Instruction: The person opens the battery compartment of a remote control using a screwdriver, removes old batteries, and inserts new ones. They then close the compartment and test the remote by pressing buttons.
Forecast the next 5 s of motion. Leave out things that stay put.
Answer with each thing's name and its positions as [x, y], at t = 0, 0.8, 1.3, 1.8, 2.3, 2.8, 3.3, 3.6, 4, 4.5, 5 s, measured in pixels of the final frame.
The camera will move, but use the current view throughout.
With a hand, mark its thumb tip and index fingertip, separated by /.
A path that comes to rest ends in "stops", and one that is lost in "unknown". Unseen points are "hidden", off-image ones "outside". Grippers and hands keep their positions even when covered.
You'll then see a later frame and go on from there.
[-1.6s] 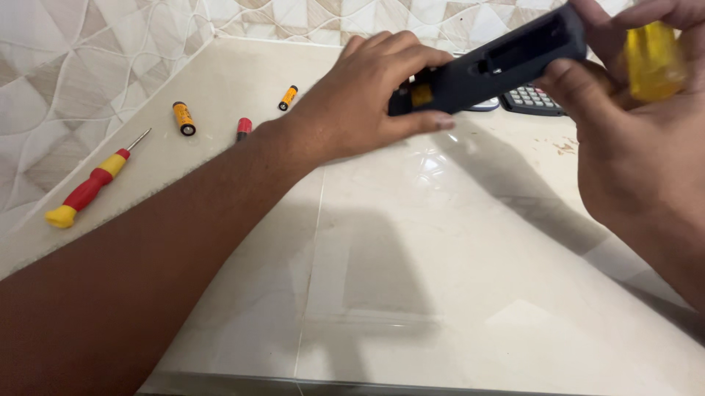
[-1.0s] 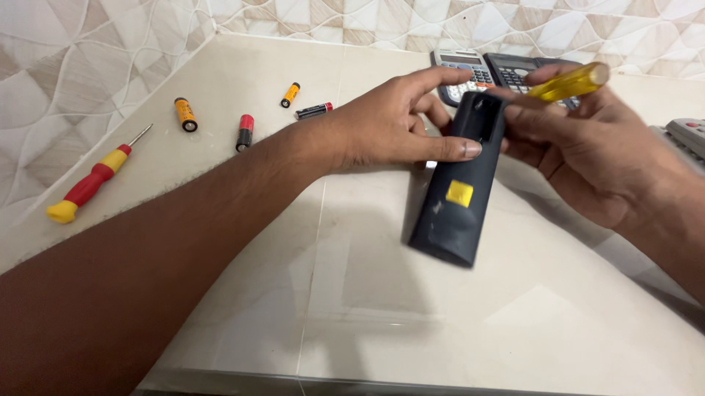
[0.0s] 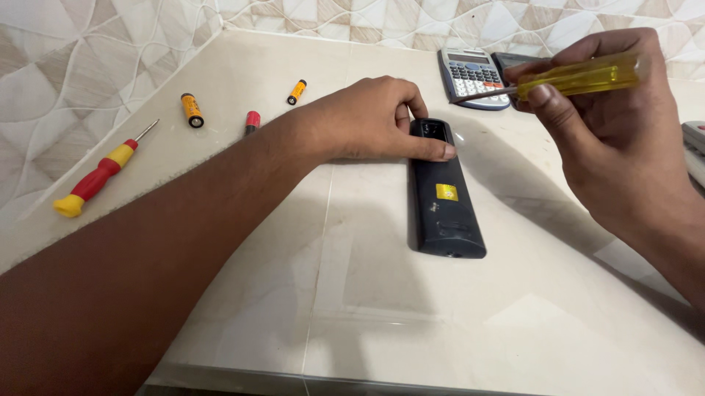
screwdriver with translucent yellow handle: [556, 84] [490, 140] [489, 139] [502, 122] [504, 137] [495, 139] [496, 135] [502, 131] [511, 130] [496, 146] [498, 148]
left hand: [448, 162]/[414, 127] [446, 176]/[410, 134] [444, 181]/[412, 133] [443, 181]/[415, 134] [446, 180]/[420, 131] [444, 182]/[422, 134] [442, 183]/[421, 136] [445, 182]/[423, 133] [447, 181]/[427, 132] stops
right hand: [537, 96]/[561, 65] [480, 165]/[484, 123] [480, 161]/[485, 120] [482, 134]/[501, 106] [489, 159]/[498, 120] [480, 161]/[483, 121] [479, 152]/[494, 121] [483, 142]/[505, 113] [488, 142]/[510, 109] [478, 169]/[480, 131] [479, 167]/[487, 132]

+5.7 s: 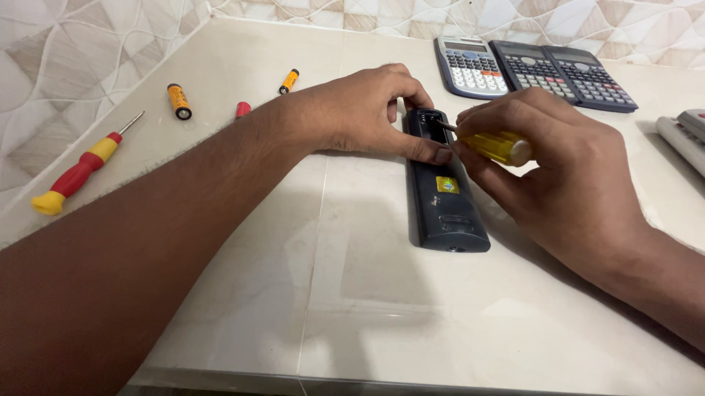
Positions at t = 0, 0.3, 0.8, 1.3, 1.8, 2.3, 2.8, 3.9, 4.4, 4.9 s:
screwdriver with translucent yellow handle: [485, 141] [497, 132] [496, 131] [485, 151] [501, 127] [512, 118] [505, 120] [491, 135] [503, 119] [512, 104]
right hand: [470, 163]/[470, 129] [474, 143]/[487, 113] [478, 147]/[490, 112] [466, 173]/[464, 142] [479, 135]/[496, 105] [483, 123]/[500, 99] [484, 134]/[495, 106] [480, 158]/[475, 132] [479, 130]/[490, 101] [485, 114]/[502, 84]

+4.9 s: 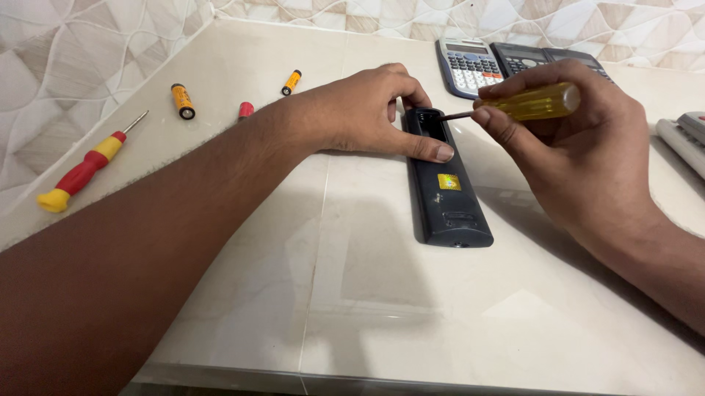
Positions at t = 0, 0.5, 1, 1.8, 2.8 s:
screwdriver with translucent yellow handle: [513, 107] [494, 130] [491, 150] [501, 122] [528, 103]
right hand: [487, 116]/[504, 87] [485, 149]/[476, 123] [478, 167]/[466, 141] [487, 136]/[486, 112] [514, 125]/[519, 99]

